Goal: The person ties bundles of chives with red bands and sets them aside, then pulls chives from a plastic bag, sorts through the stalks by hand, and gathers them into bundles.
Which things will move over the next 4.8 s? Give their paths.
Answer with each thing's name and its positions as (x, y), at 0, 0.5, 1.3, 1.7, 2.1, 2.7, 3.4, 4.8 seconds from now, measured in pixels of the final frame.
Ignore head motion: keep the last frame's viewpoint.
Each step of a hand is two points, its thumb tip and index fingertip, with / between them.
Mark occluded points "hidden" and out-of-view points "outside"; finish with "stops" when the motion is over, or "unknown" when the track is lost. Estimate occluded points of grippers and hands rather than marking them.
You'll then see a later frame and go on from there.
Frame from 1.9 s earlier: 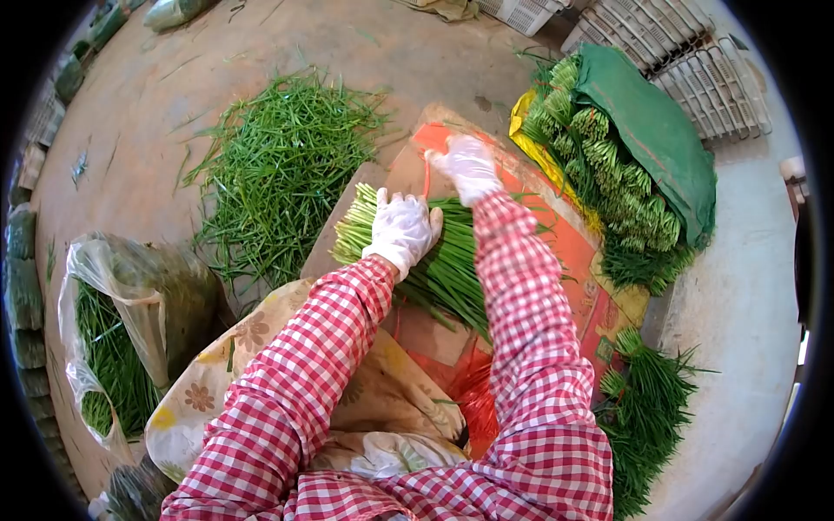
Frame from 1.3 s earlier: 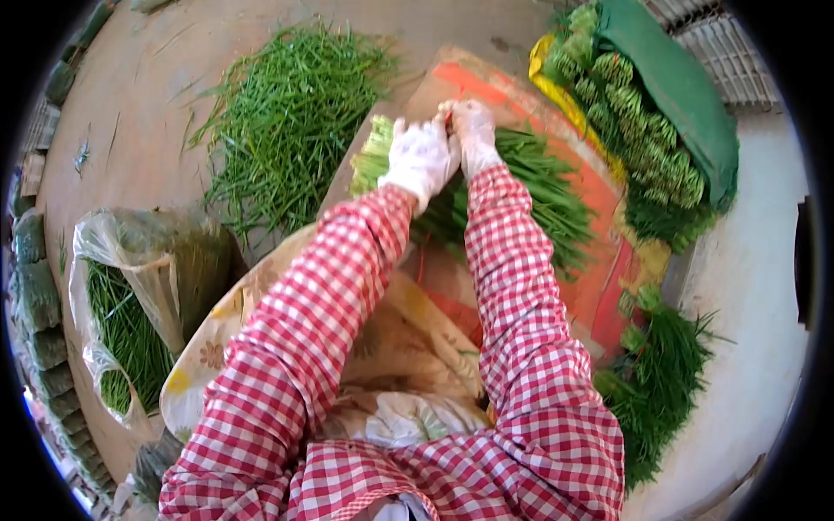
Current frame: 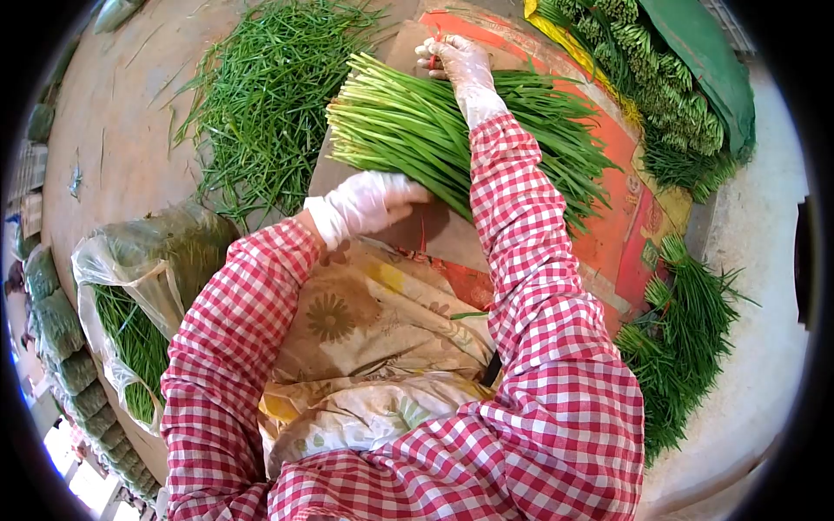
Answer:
large bundle of chives: (453, 137) (453, 137) (453, 137) (453, 137) (453, 137) (453, 137) (450, 157) (452, 118)
red tie band: (434, 61) (438, 56) (403, 159) (376, 131) (380, 124) (378, 133) (398, 173) (387, 143)
left hand: (410, 207)/(432, 198) (417, 228)/(425, 220) (396, 173)/(404, 174) (383, 145)/(390, 148) (379, 134)/(390, 134) (385, 138)/(391, 141) (386, 208)/(362, 117) (384, 78)/(378, 80)
right hand: (428, 43)/(425, 46) (433, 37)/(431, 41) (373, 120)/(378, 116) (379, 123)/(378, 120) (380, 119)/(382, 120) (383, 133)/(383, 138) (422, 117)/(414, 121) (383, 187)/(377, 184)

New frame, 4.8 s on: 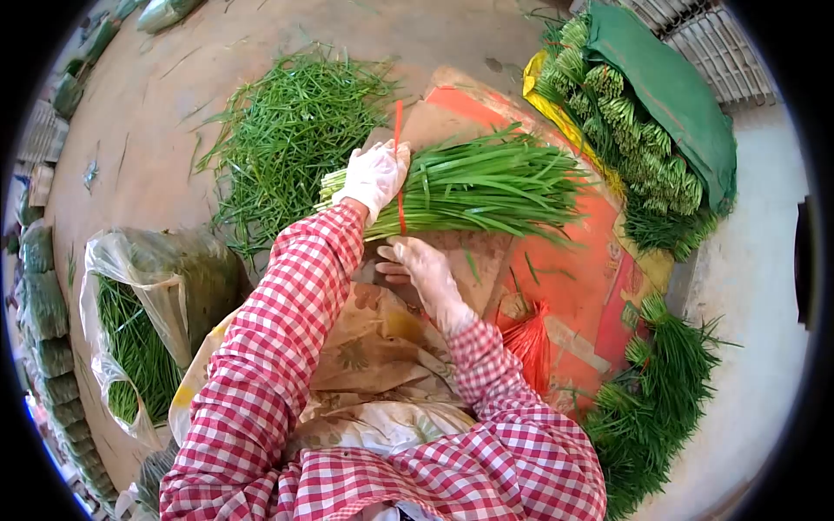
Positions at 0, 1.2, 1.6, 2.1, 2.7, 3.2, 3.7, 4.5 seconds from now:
large bundle of chives: (453, 190) (521, 136) (537, 157) (460, 220) (441, 223) (460, 222) (464, 216) (477, 258)
red tie band: (401, 208) (410, 222) (427, 231) (412, 225) (419, 231) (415, 210) (408, 252) hidden
left hand: (405, 151)/(397, 151) (377, 162)/(407, 164) (403, 177)/(412, 163) (383, 154)/(406, 142) (274, 118)/(307, 109) (421, 287)/(412, 204) (410, 248)/(396, 202) (453, 319)/(429, 286)
right hand: (398, 245)/(390, 243) (431, 232)/(423, 206) (418, 247)/(419, 225) (378, 278)/(379, 291) (445, 183)/(435, 203) (414, 232)/(420, 234) (409, 288)/(412, 297) (460, 299)/(425, 271)

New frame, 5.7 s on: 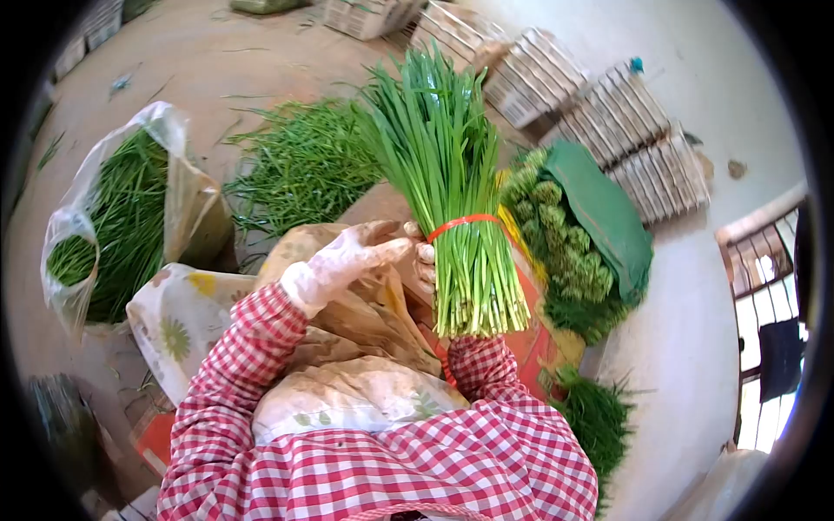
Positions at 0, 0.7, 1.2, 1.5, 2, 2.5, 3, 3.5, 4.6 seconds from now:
large bundle of chives: (450, 189) (316, 142) (316, 181) (318, 235) (315, 251) (297, 234) (272, 186) (569, 280) (521, 513)
red tie band: (463, 221) (302, 184) (313, 231) (319, 291) (321, 304) (324, 304) (287, 264) (528, 365) (492, 486)
left hand: (405, 238)/(406, 226) (261, 95)/(276, 97) (277, 143)/(279, 146) (291, 215)/(276, 208) (285, 223)/(286, 224) (293, 225)/(305, 225) (273, 196)/(262, 165) (548, 246)/(551, 242) (468, 236)/(464, 233)
right hand: (478, 241)/(420, 237) (336, 244)/(322, 216) (301, 288)/(324, 261) (326, 325)/(346, 314) (333, 368)/(353, 364) (322, 354)/(326, 350) (388, 319)/(408, 287) (628, 362)/(653, 313) (545, 512)/outside

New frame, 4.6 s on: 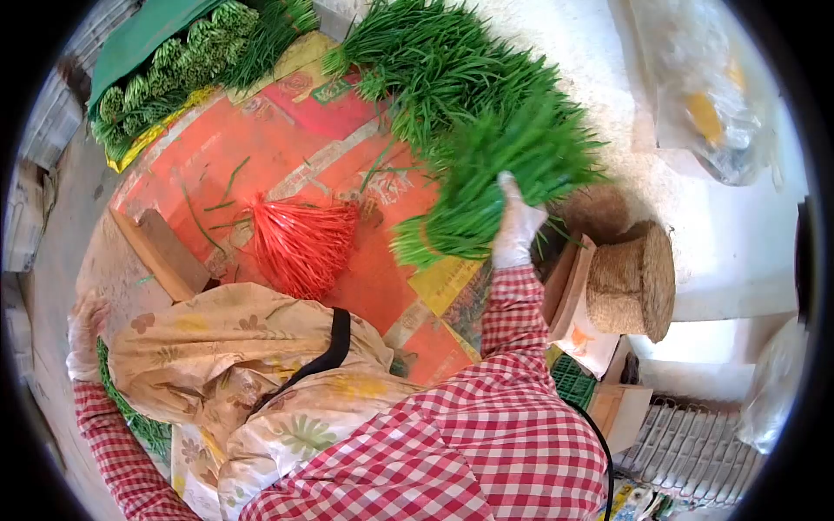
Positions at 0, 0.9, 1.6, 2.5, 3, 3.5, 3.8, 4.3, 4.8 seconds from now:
large bundle of chives: (495, 189) (537, 181) (502, 178) stops
bunch of red plastic ties: (297, 242) (297, 242) (297, 242) (297, 242) (293, 245) (302, 233) (290, 243) (263, 254) (260, 273)
left hand: (88, 297)/(94, 287) (95, 310)/(97, 305) (134, 252)/(143, 240) (217, 291)/(218, 288) (256, 324)/(243, 319) (248, 320)/(236, 317) (248, 322)/(244, 321) (172, 294)/(121, 276) (85, 335)/(97, 332)
right hand: (503, 173)/(533, 194) (587, 176)/(591, 194) (357, 150)/(364, 151) (292, 248)/(297, 247) (280, 221)/(283, 217) (275, 252)/(285, 248) (270, 232)/(270, 230) (211, 224)/(216, 221) (67, 303)/(68, 299)

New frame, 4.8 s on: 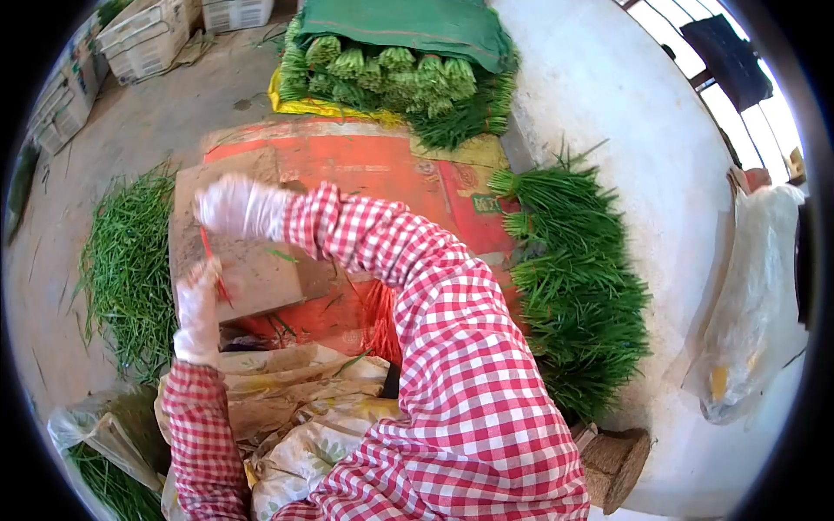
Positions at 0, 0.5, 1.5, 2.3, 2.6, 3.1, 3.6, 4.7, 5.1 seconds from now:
red tie band: (208, 254) (221, 265) (178, 257) stops
clear plastic bag of chives: (111, 456) (111, 456) (111, 456) (122, 498) (125, 497) (119, 504) (120, 504) hidden outside
handful of loose chives: hidden hidden hidden hidden hidden (148, 470) (139, 514) (123, 494) (59, 435)
left hand: (216, 261)/(229, 268) (244, 301)/(238, 303) outside (123, 462)/(109, 469) (149, 439)/(131, 444) (152, 452)/(147, 453) (156, 495)/(133, 469) (152, 501)/(138, 482) outside
right hand: (216, 213)/(219, 209) (219, 239)/(209, 235) (102, 404)/(90, 397) (118, 423)/(116, 421) (128, 424)/(123, 422) (125, 440)/(123, 436) (121, 431)/(120, 430) (103, 500)/(98, 490) unknown

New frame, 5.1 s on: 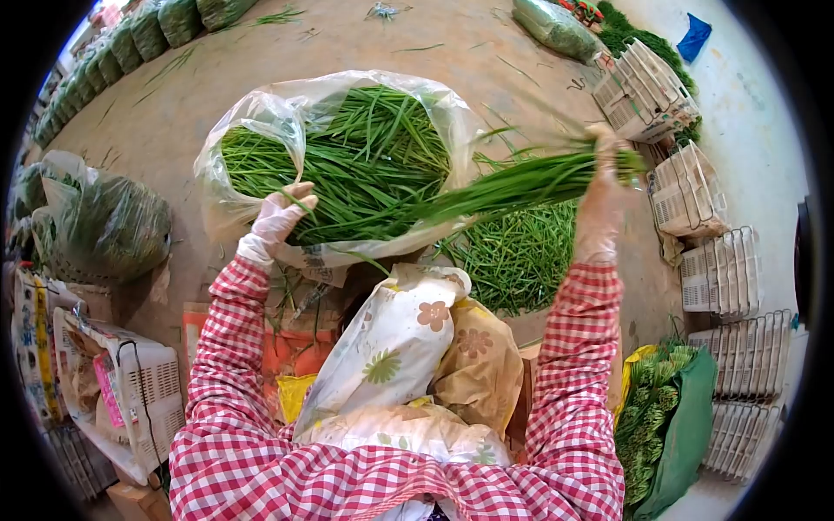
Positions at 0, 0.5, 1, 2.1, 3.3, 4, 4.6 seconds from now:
handful of loose chives: (528, 185) (383, 308) (387, 373) (349, 346) (332, 301) (325, 353) (345, 365)
left hand: (312, 198)/(310, 187) (228, 165)/(265, 162) (386, 413)/(421, 369) (351, 387)/(351, 359) (290, 310)/(324, 272) (313, 383)/(349, 376) (337, 401)/(359, 376)
right hand: (601, 136)/(595, 132) (512, 215)/(475, 198) (504, 274)/(435, 244) (457, 307)/(439, 296) (468, 356)/(466, 285) (531, 270)/(570, 248) (454, 413)/(444, 423)

